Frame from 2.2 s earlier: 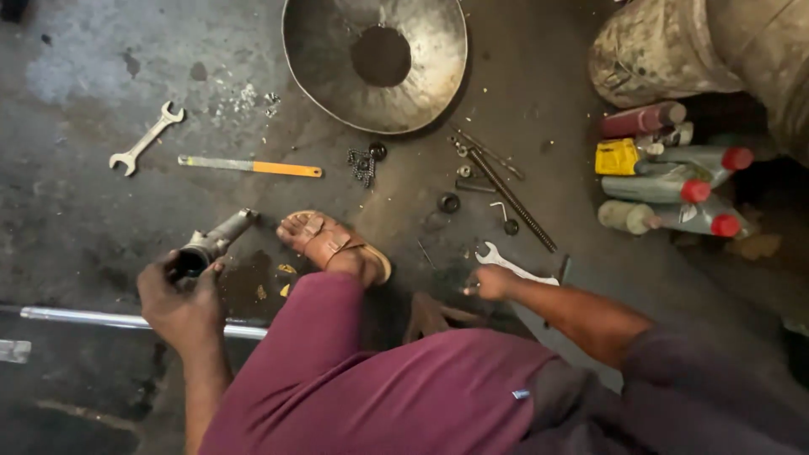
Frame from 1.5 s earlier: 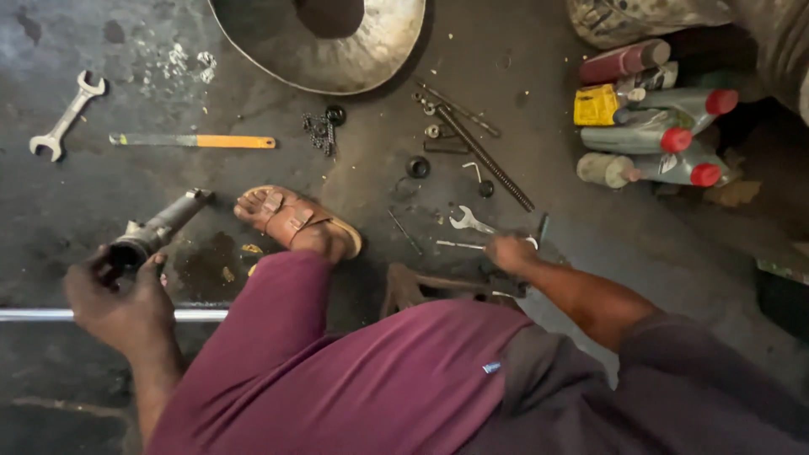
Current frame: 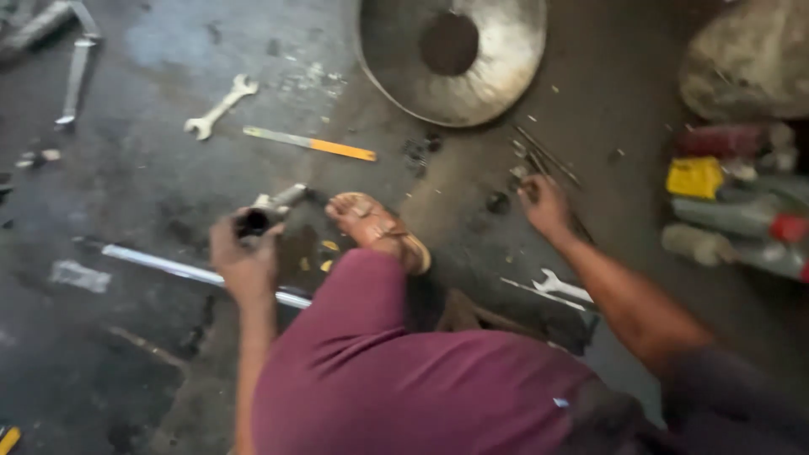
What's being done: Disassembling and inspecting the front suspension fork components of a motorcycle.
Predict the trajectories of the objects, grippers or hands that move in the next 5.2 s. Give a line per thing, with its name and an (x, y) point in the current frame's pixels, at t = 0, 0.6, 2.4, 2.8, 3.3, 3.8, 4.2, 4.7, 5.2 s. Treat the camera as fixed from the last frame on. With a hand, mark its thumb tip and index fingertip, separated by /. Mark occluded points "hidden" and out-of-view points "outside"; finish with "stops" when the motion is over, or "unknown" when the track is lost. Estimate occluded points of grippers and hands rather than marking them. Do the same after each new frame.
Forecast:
silver fork outer tube: (271, 210) (245, 190) (272, 224) (198, 211) (297, 246) (139, 169) (152, 182) (233, 218) (277, 212)
black-handled club hammer: outside outside outside outside outside outside (243, 29) (463, 257) (454, 260)
left hand: (280, 227)/(245, 215) (261, 201)/(219, 182) (280, 254)/(273, 242) (222, 224)/(180, 201) (286, 280)/(285, 266) (165, 199)/(120, 176) (182, 214)/(133, 176) (249, 227)/(215, 210) (285, 229)/(256, 202)
right hand: (520, 190)/(525, 179) (357, 110)/(355, 99) (161, 10)/outside outside outside outside (316, 90)/(308, 72) (492, 291)/(496, 261) (479, 276)/(488, 263)

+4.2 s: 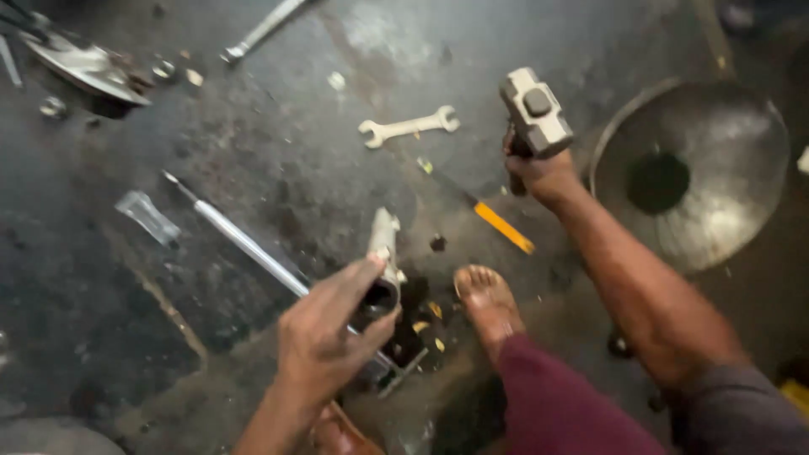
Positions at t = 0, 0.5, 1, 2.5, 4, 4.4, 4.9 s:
silver fork outer tube: (380, 263) (418, 313) (446, 310) (445, 318) (437, 300) (429, 301) (428, 291)
black-handled club hammer: (532, 124) (554, 393) (556, 403) (556, 403) (556, 403) (556, 403) (556, 391)
black ring seal: hidden hidden hidden (451, 341) (436, 315) (493, 283) (488, 280)
left hand: (390, 309)/(372, 256) (428, 329)/(405, 297) (445, 330)/(433, 292) (448, 337)/(433, 290) (444, 324)/(425, 274) (444, 324)/(423, 275) (445, 311)/(423, 266)
right hand: (505, 167)/(509, 146) (534, 407)/(551, 380) (533, 391)/(545, 381) (465, 339)/(460, 295) (457, 316)/(444, 270) (488, 287)/(497, 260) (550, 411)/(575, 393)

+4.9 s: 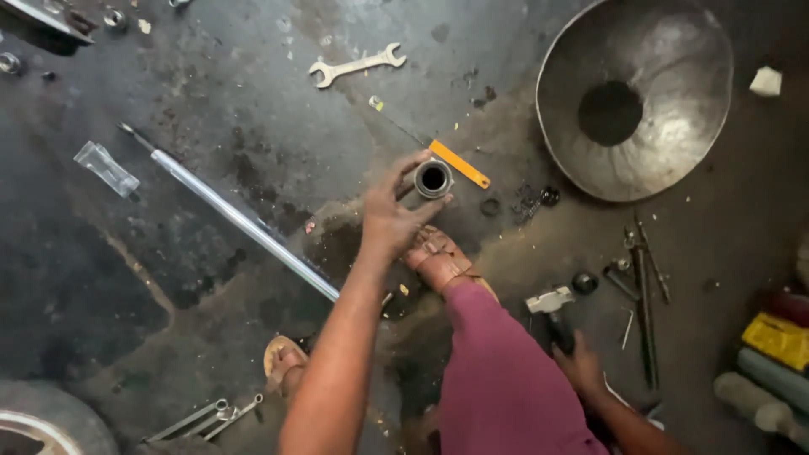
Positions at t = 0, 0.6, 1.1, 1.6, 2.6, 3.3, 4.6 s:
silver fork outer tube: (430, 179) (430, 186) (438, 183) (440, 184) (435, 182) (440, 179) (411, 169)
black-handled club hammer: (556, 316) (459, 186) (493, 162) (532, 288) (506, 289) (506, 289) hidden
black ring seal: (490, 206) (490, 206) (490, 206) (490, 206) (473, 170) (442, 175) (421, 159)
left hand: (447, 198)/(425, 154) (448, 198)/(434, 151) (449, 204)/(436, 155) (448, 202)/(436, 154) (444, 204)/(433, 153) (443, 198)/(430, 154) (435, 180)/(420, 140)
right hand: (552, 344)/(575, 326) (498, 223)/(506, 175) (515, 209)/(529, 162) (546, 292)/(556, 274) (477, 193)/(476, 147) (450, 199)/(433, 154) (404, 247)/(418, 211)

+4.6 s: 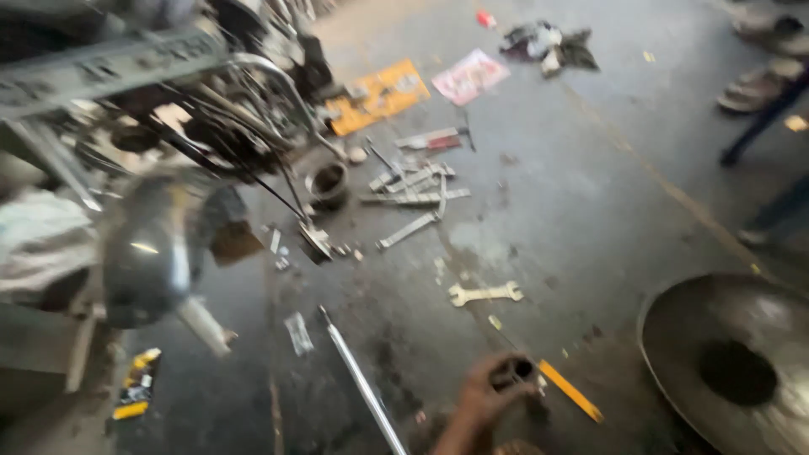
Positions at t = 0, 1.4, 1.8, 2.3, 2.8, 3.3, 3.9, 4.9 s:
black-handled club hammer: hidden (640, 429) (567, 363) (583, 350) (592, 364) (602, 334) (555, 327) (524, 332)
black ring seal: (521, 369) (526, 361) (529, 364) (533, 367) (535, 364) (534, 363) (540, 365) (539, 368)
right hand: outside/(516, 434) outside/(666, 442) (588, 391)/(602, 369) (600, 373)/(618, 364) (593, 390)/(604, 372) (600, 365)/(614, 362) (543, 359)/(555, 360) (546, 365)/(553, 339)

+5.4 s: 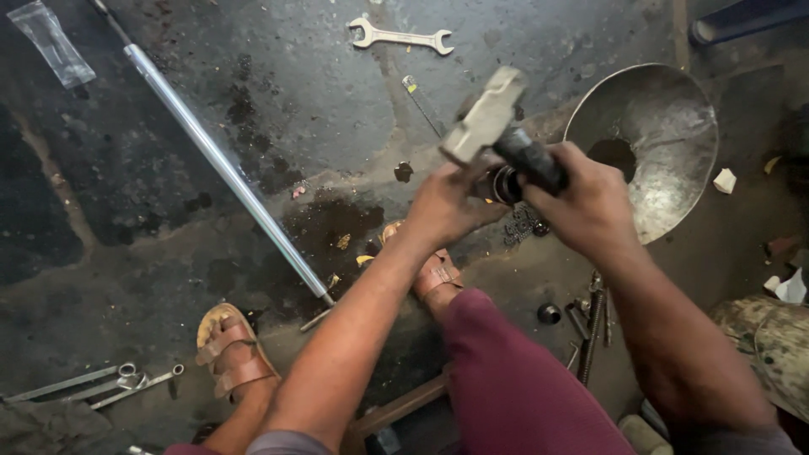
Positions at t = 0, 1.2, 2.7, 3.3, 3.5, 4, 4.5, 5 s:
black-handled club hammer: (508, 139) (595, 167) (606, 142) (543, 263) (594, 240) (632, 216) (541, 213) (551, 257)
black ring seal: (511, 185) (515, 179) (512, 180) (493, 180) (505, 183) (512, 178) (504, 186) (496, 194)
left hand: (507, 212)/(497, 161) (507, 205)/(507, 155) (510, 207)/(507, 157) (500, 203)/(499, 155) (506, 209)/(511, 159) (512, 211)/(515, 156) (511, 216)/(512, 163) (503, 214)/(506, 165)
right hand: (526, 188)/(544, 156) (580, 208)/(593, 206) (561, 187)/(576, 174) (530, 297)/(535, 283) (583, 286)/(571, 260) (581, 262)/(582, 248) (556, 251)/(565, 247) (541, 282)/(563, 266)

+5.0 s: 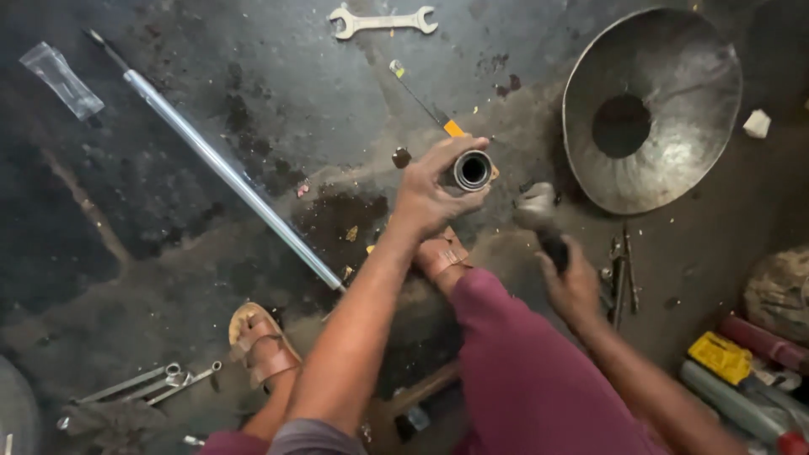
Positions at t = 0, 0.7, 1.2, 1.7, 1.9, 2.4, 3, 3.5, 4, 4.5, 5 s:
silver fork outer tube: (468, 172) (459, 178) (473, 177) (478, 178) (480, 176) (486, 168) (478, 161) (478, 152) (475, 155) (474, 152) (469, 158)
black-handled club hammer: (545, 227) (507, 223) (507, 223) (507, 223) (507, 223) (494, 223) (564, 210) (573, 186) (560, 189) (566, 191) (566, 170)
black ring seal: (497, 274) (497, 274) (533, 248) (494, 171) (495, 169) (494, 163) (489, 157) (488, 147) (483, 148) (483, 147) (490, 151)
left hand: (483, 189)/(479, 139) (471, 197)/(475, 159) (484, 198)/(492, 150) (492, 200)/(490, 145) (496, 198)/(490, 145) (506, 197)/(503, 137) (509, 184)/(498, 139) (512, 174)/(494, 128) (514, 172)/(494, 128) (508, 178)/(486, 119) (491, 176)/(479, 135)
right hand: (539, 255)/(561, 236) (536, 281)/(539, 271) (522, 268)/(529, 238) (493, 200)/(500, 149) (491, 201)/(495, 151) (496, 243)/(509, 220) (552, 241)/(565, 222) (565, 220)/(576, 197) (555, 219)/(560, 207) (566, 222)/(570, 203) (529, 207)/(551, 180)

